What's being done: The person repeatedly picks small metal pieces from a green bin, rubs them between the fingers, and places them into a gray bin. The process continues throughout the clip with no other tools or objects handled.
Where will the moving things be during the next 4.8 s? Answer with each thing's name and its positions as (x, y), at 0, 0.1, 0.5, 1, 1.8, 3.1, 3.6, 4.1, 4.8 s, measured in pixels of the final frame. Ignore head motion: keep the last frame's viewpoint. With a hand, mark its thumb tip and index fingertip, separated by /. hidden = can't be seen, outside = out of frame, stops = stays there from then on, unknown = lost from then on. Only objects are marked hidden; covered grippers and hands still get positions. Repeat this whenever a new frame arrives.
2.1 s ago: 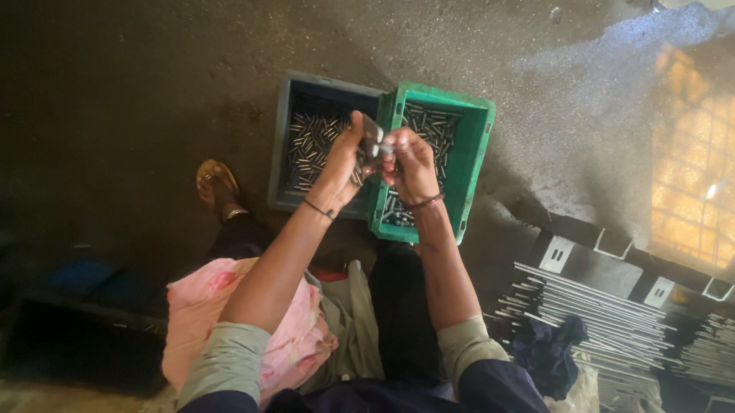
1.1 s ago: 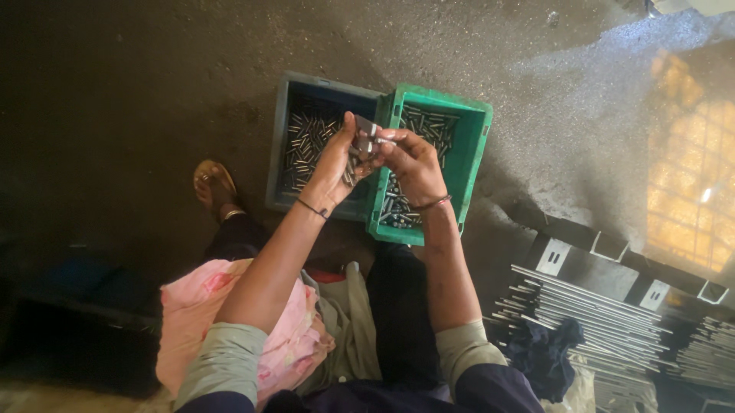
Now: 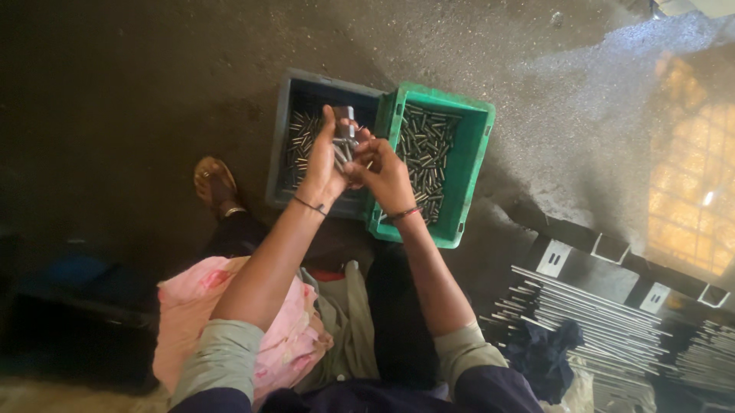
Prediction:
slotted metal gauge block: (345, 120) (351, 127) (358, 133) (372, 142) (358, 130) (366, 135) (361, 132) (361, 133) (351, 127)
handful of small metal pins: (342, 153) (345, 159) (352, 164) (359, 169) (351, 160) (354, 164) (351, 161) (353, 162) (346, 156)
left hand: (321, 110)/(345, 125) (330, 117)/(355, 137) (343, 122)/(366, 138) (359, 123)/(373, 140) (340, 114)/(368, 126) (350, 114)/(381, 126) (345, 112)/(383, 121) (347, 115)/(387, 124) (331, 113)/(368, 117)
right hand: (348, 166)/(359, 154) (346, 168)/(358, 154) (383, 140)/(379, 137) (381, 148)/(385, 142) (378, 148)/(378, 142) (392, 142)/(387, 133) (390, 138)/(381, 138) (382, 148)/(378, 145) (402, 139)/(388, 146)

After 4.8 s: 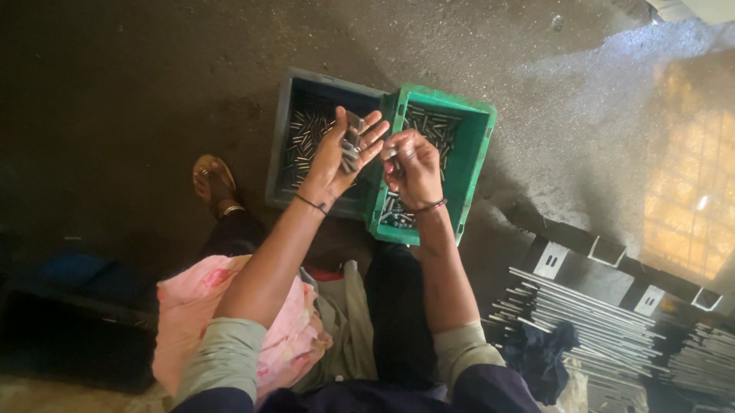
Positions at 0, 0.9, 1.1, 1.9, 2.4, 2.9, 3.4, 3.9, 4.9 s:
slotted metal gauge block: (354, 126) (371, 138) (374, 142) (365, 135) (367, 137) (344, 119) (360, 130) (364, 131) (367, 136)
handful of small metal pins: (349, 155) (360, 165) (361, 169) (358, 163) (357, 164) (344, 145) (352, 160) (356, 162) (360, 163)
left hand: (335, 112)/(371, 116) (357, 116)/(397, 130) (360, 116)/(400, 133) (352, 118)/(390, 132) (354, 116)/(391, 132) (325, 101)/(355, 108) (341, 113)/(369, 124) (350, 107)/(396, 120) (352, 114)/(380, 134)
right hand: (406, 138)/(391, 146) (390, 153)/(386, 145) (383, 147)/(379, 144) (388, 143)/(382, 143) (382, 149)/(378, 144) (388, 147)/(379, 146) (367, 154)/(373, 145) (392, 141)/(382, 137) (390, 150)/(386, 137)

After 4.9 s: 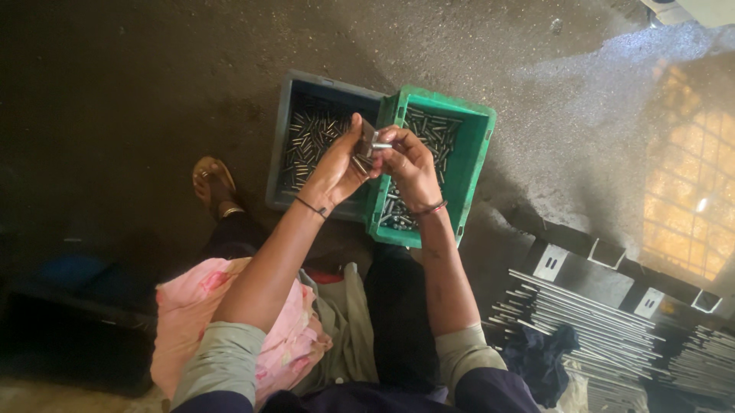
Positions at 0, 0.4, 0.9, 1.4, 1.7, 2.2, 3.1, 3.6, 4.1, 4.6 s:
left hand: (352, 116)/(379, 137) (356, 111)/(384, 134) (359, 121)/(393, 139) (347, 114)/(386, 127) (350, 116)/(389, 130) (341, 111)/(377, 119) (336, 112)/(377, 113) (349, 115)/(381, 130) (356, 117)/(387, 134) (347, 109)/(381, 129)
right hand: (389, 152)/(386, 139) (385, 146)/(377, 141) (366, 168)/(378, 160) (387, 148)/(382, 139) (380, 152)/(379, 143) (381, 150)/(373, 139) (358, 158)/(366, 147) (381, 152)/(383, 139) (381, 150)/(383, 138) (382, 148)/(377, 140)

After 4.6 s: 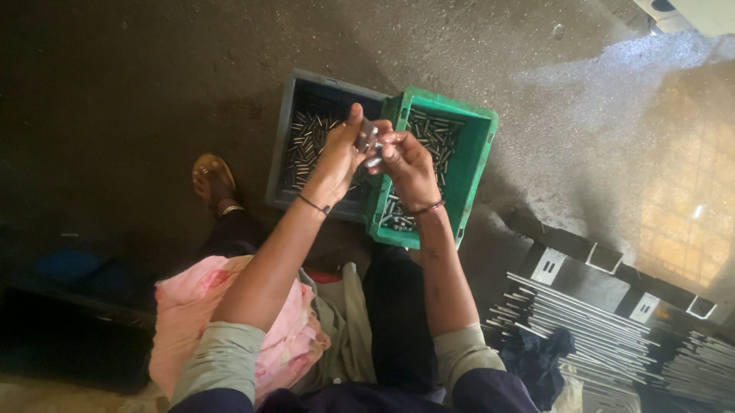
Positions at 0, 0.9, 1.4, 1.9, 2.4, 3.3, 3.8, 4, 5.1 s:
slotted metal gauge block: (366, 137) (354, 125) (335, 118) (351, 125) (355, 127) (362, 131) (377, 136) (395, 141) (376, 139)
handful of small metal pins: hidden hidden hidden hidden hidden (425, 172) (449, 164) (444, 167) (372, 175)
left hand: (352, 109)/(385, 129) (338, 108)/(361, 124) (314, 107)/(340, 117) (330, 113)/(352, 127) (337, 117)/(355, 129) (344, 119)/(361, 133) (360, 129)/(380, 137) (376, 137)/(396, 144) (360, 137)/(379, 141)
right hand: (387, 148)/(381, 140) (399, 145)/(399, 129) (389, 154)/(390, 141) (409, 138)/(433, 122) (392, 183)/(407, 166) (417, 179)/(420, 165) (471, 151)/(457, 156) (473, 153)/(453, 160) (392, 143)/(391, 126)

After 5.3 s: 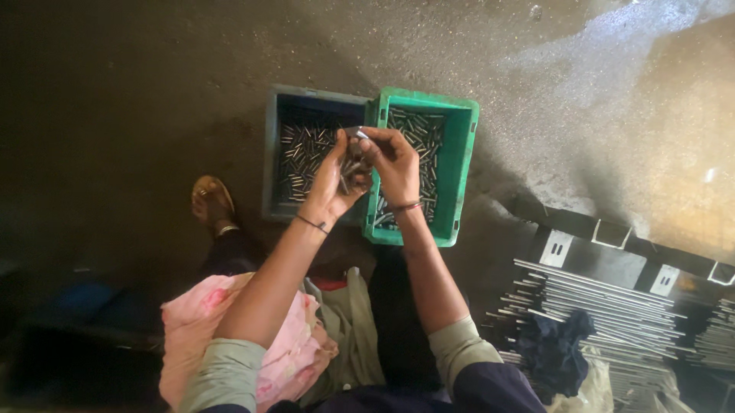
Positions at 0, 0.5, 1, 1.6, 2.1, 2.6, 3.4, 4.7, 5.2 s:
slotted metal gauge block: (355, 139) (349, 135) (354, 142) (339, 131) (344, 137) (335, 131) (330, 131) (327, 134) (348, 144)
handful of small metal pins: (351, 174) (341, 167) (341, 171) (337, 169) (339, 166) (335, 161) (331, 160) (330, 158) (343, 168)
left hand: (337, 133)/(355, 145) (331, 122)/(369, 138) (338, 127)/(364, 141) (317, 121)/(336, 135) (327, 121)/(348, 141) (316, 116)/(335, 136) (311, 121)/(336, 142) (308, 127)/(327, 145) (332, 128)/(354, 145)
right hand: (364, 143)/(367, 131) (366, 143)/(361, 134) (365, 146)/(364, 141) (336, 160)/(347, 149) (362, 144)/(357, 139) (379, 137)/(364, 141) (355, 144)/(352, 139) (354, 145)/(356, 136) (361, 143)/(356, 141)

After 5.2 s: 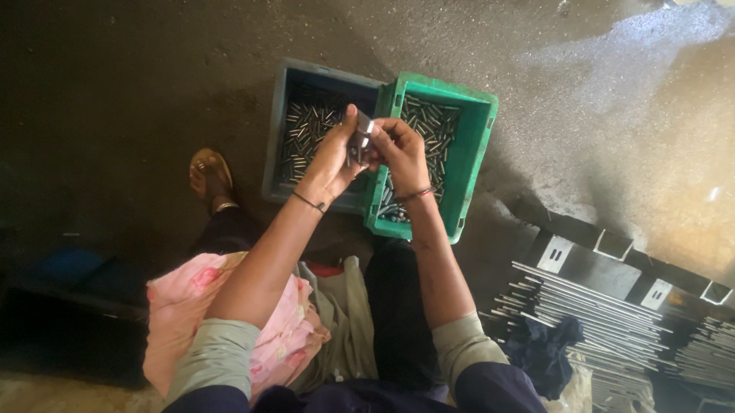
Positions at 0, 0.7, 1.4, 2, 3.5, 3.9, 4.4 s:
slotted metal gauge block: (363, 130) (350, 121) (342, 116) (337, 112) (359, 128) (348, 117) (336, 112)
handful of small metal pins: (355, 155) (346, 148) (343, 142) (339, 137) (355, 151) (355, 140) (349, 133)
left hand: (347, 111)/(369, 131) (332, 104)/(348, 124) (325, 103)/(342, 119) (315, 99)/(335, 116) (345, 103)/(359, 122) (327, 101)/(347, 118) (315, 101)/(335, 116)
right hand: (376, 130)/(371, 128) (359, 145)/(363, 141) (382, 134)/(369, 132) (352, 147)/(355, 137) (374, 132)/(372, 125) (373, 127)/(371, 127) (356, 150)/(366, 129)

